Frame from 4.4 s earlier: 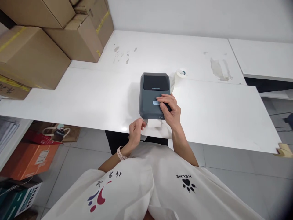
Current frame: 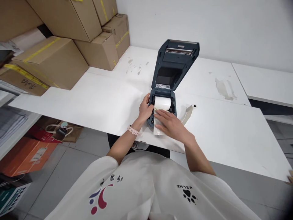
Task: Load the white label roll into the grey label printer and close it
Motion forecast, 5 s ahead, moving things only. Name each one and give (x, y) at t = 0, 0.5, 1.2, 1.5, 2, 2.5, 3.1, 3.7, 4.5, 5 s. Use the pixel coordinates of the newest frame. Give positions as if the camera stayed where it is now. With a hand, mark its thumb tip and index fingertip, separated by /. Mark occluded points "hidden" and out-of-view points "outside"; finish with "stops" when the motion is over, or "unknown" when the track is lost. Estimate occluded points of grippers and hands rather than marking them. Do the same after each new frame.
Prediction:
grey label printer: (164, 90) (165, 91) (164, 91) (165, 92) (165, 105) (165, 107) (165, 106) (164, 106) (168, 101) (165, 91)
left hand: (152, 106)/(150, 93) (154, 105)/(151, 93) (158, 116)/(149, 105) (159, 117)/(149, 105) (145, 108)/(147, 102) (158, 115)/(154, 107) (156, 129)/(153, 138) (147, 118)/(147, 114) (151, 103)/(150, 93) (153, 107)/(149, 92)
right hand: (156, 123)/(152, 112) (155, 125)/(150, 114) (170, 108)/(168, 103) (208, 37)/(192, 37) (178, 108)/(180, 94) (171, 117)/(176, 103) (170, 116)/(176, 104) (167, 112)/(179, 97) (190, 102)/(194, 86) (187, 57)/(199, 38)

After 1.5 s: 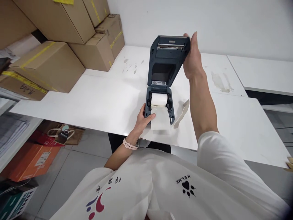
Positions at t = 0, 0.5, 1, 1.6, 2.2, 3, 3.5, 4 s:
grey label printer: (160, 88) (161, 101) (161, 103) (161, 103) (160, 103) (163, 97) (161, 88) (161, 87)
left hand: (156, 113)/(146, 102) (142, 105)/(144, 100) (155, 111)/(151, 104) (154, 125)/(152, 134) (145, 115)/(145, 111) (147, 100)/(146, 90) (150, 104)/(145, 90) (150, 104)/(150, 91)
right hand: (197, 31)/(183, 33) (173, 103)/(175, 89) (167, 112)/(173, 99) (167, 111)/(173, 100) (163, 108)/(175, 93) (184, 96)/(188, 80) (178, 53)/(189, 33) (156, 106)/(151, 95)

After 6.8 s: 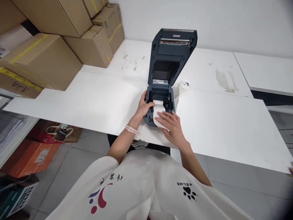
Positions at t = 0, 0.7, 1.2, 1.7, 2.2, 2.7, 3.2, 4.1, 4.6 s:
grey label printer: (161, 87) (161, 87) (161, 87) (161, 88) (163, 90) (161, 104) (161, 105) (165, 103) (162, 88)
left hand: (154, 103)/(148, 89) (155, 103)/(148, 89) (156, 103)/(148, 89) (156, 103)/(147, 91) (155, 120)/(143, 106) (155, 113)/(147, 105) (149, 125)/(148, 130) (138, 114)/(141, 121) (155, 104)/(149, 90)
right hand: (159, 126)/(154, 118) (160, 126)/(154, 121) (160, 126)/(155, 121) (164, 132)/(161, 113) (219, 30)/(185, 36) (169, 113)/(162, 105) (171, 113)/(165, 108) (185, 115)/(188, 90) (210, 15)/outside

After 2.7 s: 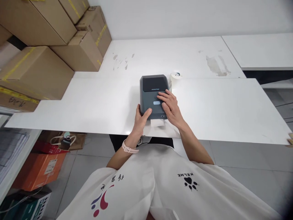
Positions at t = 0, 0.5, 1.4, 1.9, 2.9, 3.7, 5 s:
grey label printer: (154, 97) (154, 97) (156, 95) (153, 82) stops
large white label roll: (175, 79) (175, 79) (175, 79) (175, 79) (175, 79) (177, 79) (152, 93)
small white label roll: (153, 98) (153, 98) (153, 98) (153, 98) (191, 95) (183, 93) (183, 93)
left hand: (150, 107)/(142, 101) (146, 119)/(147, 125) (134, 111)/(138, 117) (149, 98)/(142, 86) (144, 100)/(140, 85) stops
right hand: (163, 104)/(156, 97) (164, 104)/(159, 100) (176, 103)/(175, 78) (181, 2)/outside (187, 100)/(184, 93) (175, 85)/(174, 76) (150, 117)/(146, 107)

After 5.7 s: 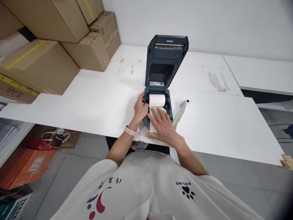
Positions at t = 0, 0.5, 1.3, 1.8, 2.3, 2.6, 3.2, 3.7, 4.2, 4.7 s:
grey label printer: (158, 89) (158, 88) (158, 88) (158, 90) (160, 99) (159, 104) stops
left hand: (147, 105)/(145, 91) (146, 105)/(145, 92) (148, 103)/(146, 92) (154, 115)/(144, 104) (140, 110)/(140, 105) (149, 108)/(140, 102) (151, 113)/(147, 107) (156, 128)/(155, 137) (141, 120)/(140, 112) (145, 122)/(142, 110)
right hand: (145, 134)/(146, 113) (144, 133)/(146, 113) (146, 135)/(147, 113) (184, 77)/(183, 67) (198, 81)/(177, 73) (172, 112)/(169, 99) (169, 116)/(165, 104) (168, 116)/(161, 109) (162, 120)/(166, 108) (170, 122)/(175, 110)

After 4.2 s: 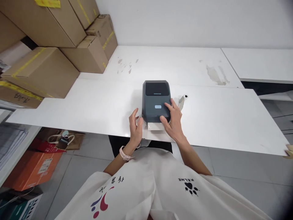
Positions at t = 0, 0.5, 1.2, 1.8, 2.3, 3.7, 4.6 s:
grey label printer: (157, 101) (157, 101) (156, 86) stops
large white label roll: (155, 97) (155, 97) (155, 97) (155, 96) (168, 85) hidden (180, 82)
left hand: (140, 117)/(139, 110) (144, 118)/(141, 107) (146, 102)/(143, 89) stops
right hand: (161, 115)/(164, 103) (168, 117)/(173, 105) (173, 52)/(183, 33) (153, 101)/(149, 90) (167, 95)/(159, 72) unknown

